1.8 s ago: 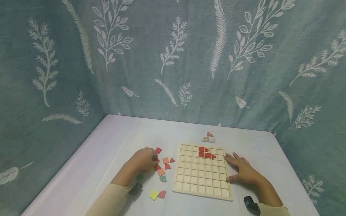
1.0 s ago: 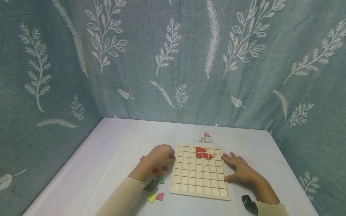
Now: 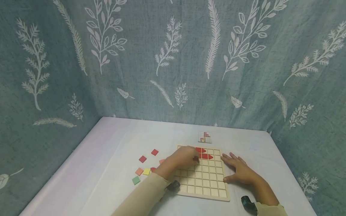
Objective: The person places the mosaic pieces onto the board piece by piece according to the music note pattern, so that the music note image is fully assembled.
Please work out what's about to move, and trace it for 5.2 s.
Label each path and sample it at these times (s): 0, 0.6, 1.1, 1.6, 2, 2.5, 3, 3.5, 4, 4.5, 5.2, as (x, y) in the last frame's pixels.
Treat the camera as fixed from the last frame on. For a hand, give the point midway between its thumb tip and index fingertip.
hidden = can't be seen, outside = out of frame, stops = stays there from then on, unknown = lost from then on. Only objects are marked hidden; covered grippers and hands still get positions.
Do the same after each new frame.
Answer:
red square tile: (155, 152) (155, 152) (155, 152) (155, 152) (155, 152) (155, 152) (155, 151) (158, 150) (163, 150) (170, 150) (182, 151)
left hand: (193, 162) (196, 162) (194, 163) (186, 159) (172, 158) (159, 153) (152, 153) (155, 152) (160, 151) (165, 153) (179, 152)

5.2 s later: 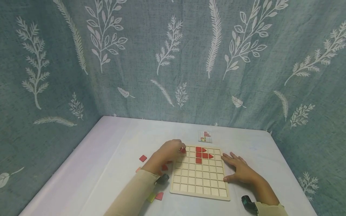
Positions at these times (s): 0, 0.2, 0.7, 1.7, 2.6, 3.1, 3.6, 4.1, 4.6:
red square tile: (183, 151) (188, 152) (198, 155) (206, 161) stops
left hand: (180, 152) (185, 153) (193, 157) (201, 162) (203, 163) (200, 162) (187, 161) (169, 159) (154, 158)

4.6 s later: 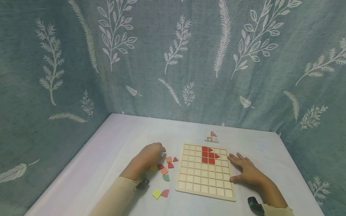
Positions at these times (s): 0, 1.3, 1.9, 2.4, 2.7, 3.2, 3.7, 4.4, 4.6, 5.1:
red square tile: hidden (156, 154) (175, 153) (186, 154) (192, 153) (204, 154) (215, 158) (219, 162) stops
left hand: (160, 156) (153, 156) (172, 156) (182, 155) (189, 155) (200, 157) (212, 161) (216, 163) (215, 163) (212, 161)

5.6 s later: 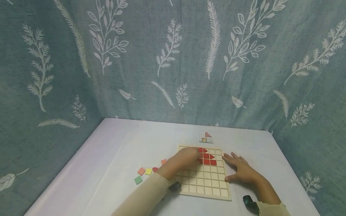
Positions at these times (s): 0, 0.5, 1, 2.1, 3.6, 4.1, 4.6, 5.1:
red triangle tile: hidden hidden hidden (170, 161) (180, 154) (195, 155) (211, 157) (218, 160)
left hand: (194, 161) (185, 159) (174, 158) (166, 162) (178, 156) (193, 157) (208, 161) (215, 162)

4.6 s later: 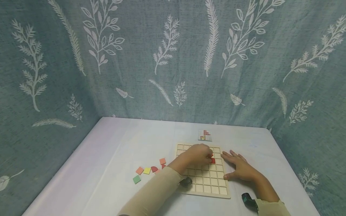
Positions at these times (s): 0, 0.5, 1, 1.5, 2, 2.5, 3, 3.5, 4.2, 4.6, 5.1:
red triangle tile: (210, 156) (217, 158) (217, 160) stops
orange square tile: (162, 161) (162, 161) (162, 161) (162, 161) (162, 161) (162, 161) (162, 161) (162, 161) (161, 161) (164, 158) (177, 157)
left hand: (206, 160) (214, 161) (214, 162) (213, 162) (210, 160) (194, 157) (174, 158) (159, 163) (159, 162) (161, 161) (175, 160)

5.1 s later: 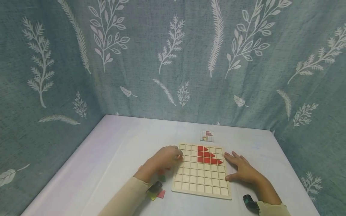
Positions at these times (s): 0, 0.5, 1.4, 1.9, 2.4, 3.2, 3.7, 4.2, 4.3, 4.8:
orange square tile: (179, 157) (193, 161) (202, 166) stops
left hand: (177, 159) (191, 164) (199, 165) (199, 166) (196, 166) (173, 164) (164, 166) (151, 166) (150, 167) (139, 170)

